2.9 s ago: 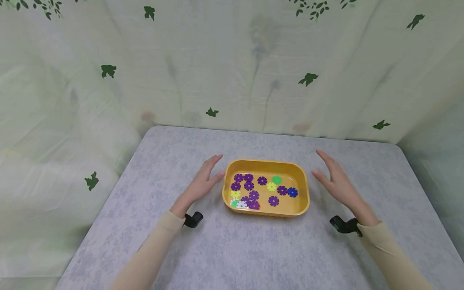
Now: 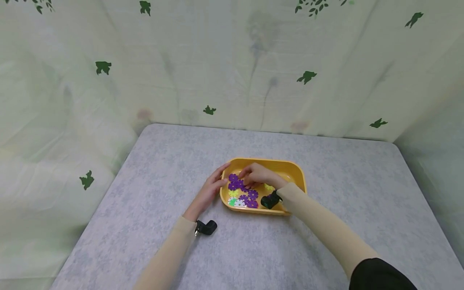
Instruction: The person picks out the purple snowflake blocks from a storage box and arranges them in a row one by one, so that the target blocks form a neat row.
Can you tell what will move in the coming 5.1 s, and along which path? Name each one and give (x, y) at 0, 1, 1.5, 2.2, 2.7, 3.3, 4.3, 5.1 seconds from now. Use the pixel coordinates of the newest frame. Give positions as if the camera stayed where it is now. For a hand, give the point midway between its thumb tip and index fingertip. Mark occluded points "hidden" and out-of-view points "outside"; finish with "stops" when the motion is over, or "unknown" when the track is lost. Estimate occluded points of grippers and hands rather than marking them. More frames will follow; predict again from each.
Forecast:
purple snowflake block: (240, 183) (247, 181) (277, 168) (318, 171) (319, 178) stops
right hand: (234, 180) (241, 178) (270, 164) (313, 167) (314, 174) (308, 164) (245, 177) (238, 186)

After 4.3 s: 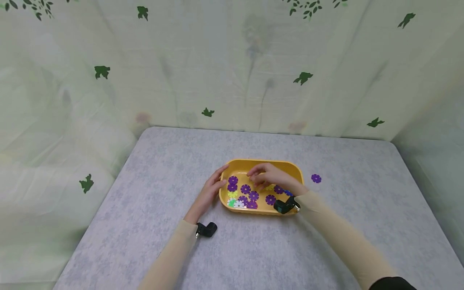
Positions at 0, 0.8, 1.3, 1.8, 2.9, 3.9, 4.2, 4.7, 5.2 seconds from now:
purple snowflake block: (245, 188) (245, 189) (245, 188) (253, 180) (324, 172) (328, 180) stops
right hand: (244, 178) (237, 187) (238, 187) (246, 176) (318, 169) (315, 165) (294, 165) (257, 180) (247, 188)

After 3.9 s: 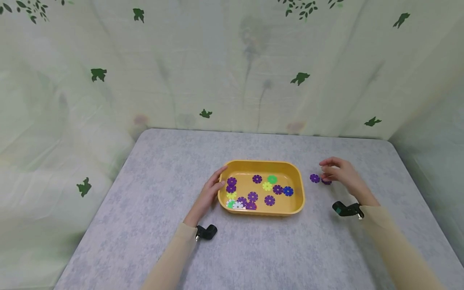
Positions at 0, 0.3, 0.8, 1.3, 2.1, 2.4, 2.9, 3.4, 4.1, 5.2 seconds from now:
purple snowflake block: (252, 197) (252, 197) (252, 197) (252, 197) (252, 196) (254, 195) (259, 185) (286, 172) (327, 174) (338, 181)
right hand: (313, 165) (292, 165) (255, 180) (246, 189) (244, 194) (245, 193) (250, 181) (277, 169) (321, 169) (316, 164)

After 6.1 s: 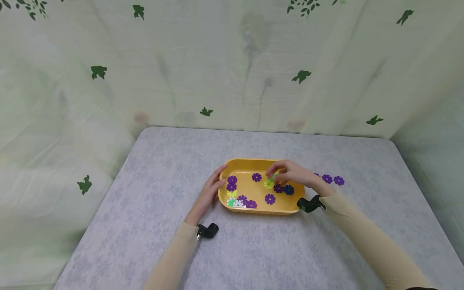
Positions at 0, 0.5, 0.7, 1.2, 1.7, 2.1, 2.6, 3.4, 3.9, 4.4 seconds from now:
purple snowflake block: (270, 198) (270, 198) (270, 198) (260, 189) (258, 187) (259, 187) (260, 188) (284, 175) (319, 172) (343, 177)
right hand: (263, 176) (260, 189) (257, 190) (253, 183) (251, 187) (251, 188) (252, 185) (276, 170) (312, 167) (337, 173)

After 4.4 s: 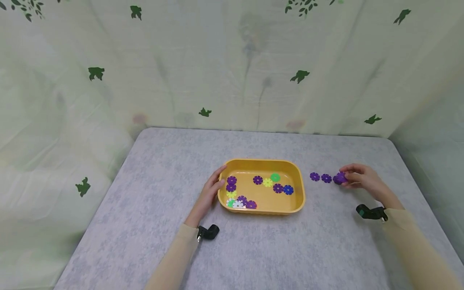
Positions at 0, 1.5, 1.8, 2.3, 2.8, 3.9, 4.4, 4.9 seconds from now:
purple snowflake block: (278, 188) (278, 188) (278, 188) (276, 188) (269, 191) (269, 186) (303, 172) (343, 174)
right hand: (336, 172) (291, 168) (275, 175) (268, 182) (262, 187) (263, 183) (297, 169) (339, 170)

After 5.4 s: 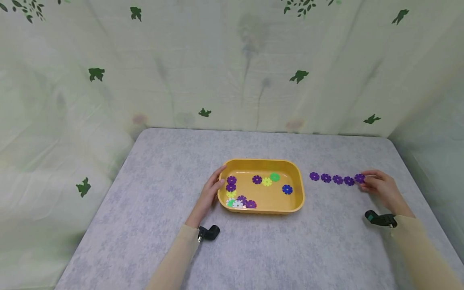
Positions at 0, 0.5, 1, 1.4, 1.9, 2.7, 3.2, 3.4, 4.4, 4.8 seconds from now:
purple snowflake block: (257, 180) (257, 180) (257, 180) (257, 180) (257, 180) (257, 180) (256, 183) (258, 185) (271, 174) (297, 171)
right hand: (355, 175) (357, 178) (348, 169) (314, 161) (270, 167) (249, 177) (247, 183) (250, 184) (263, 171) (290, 167)

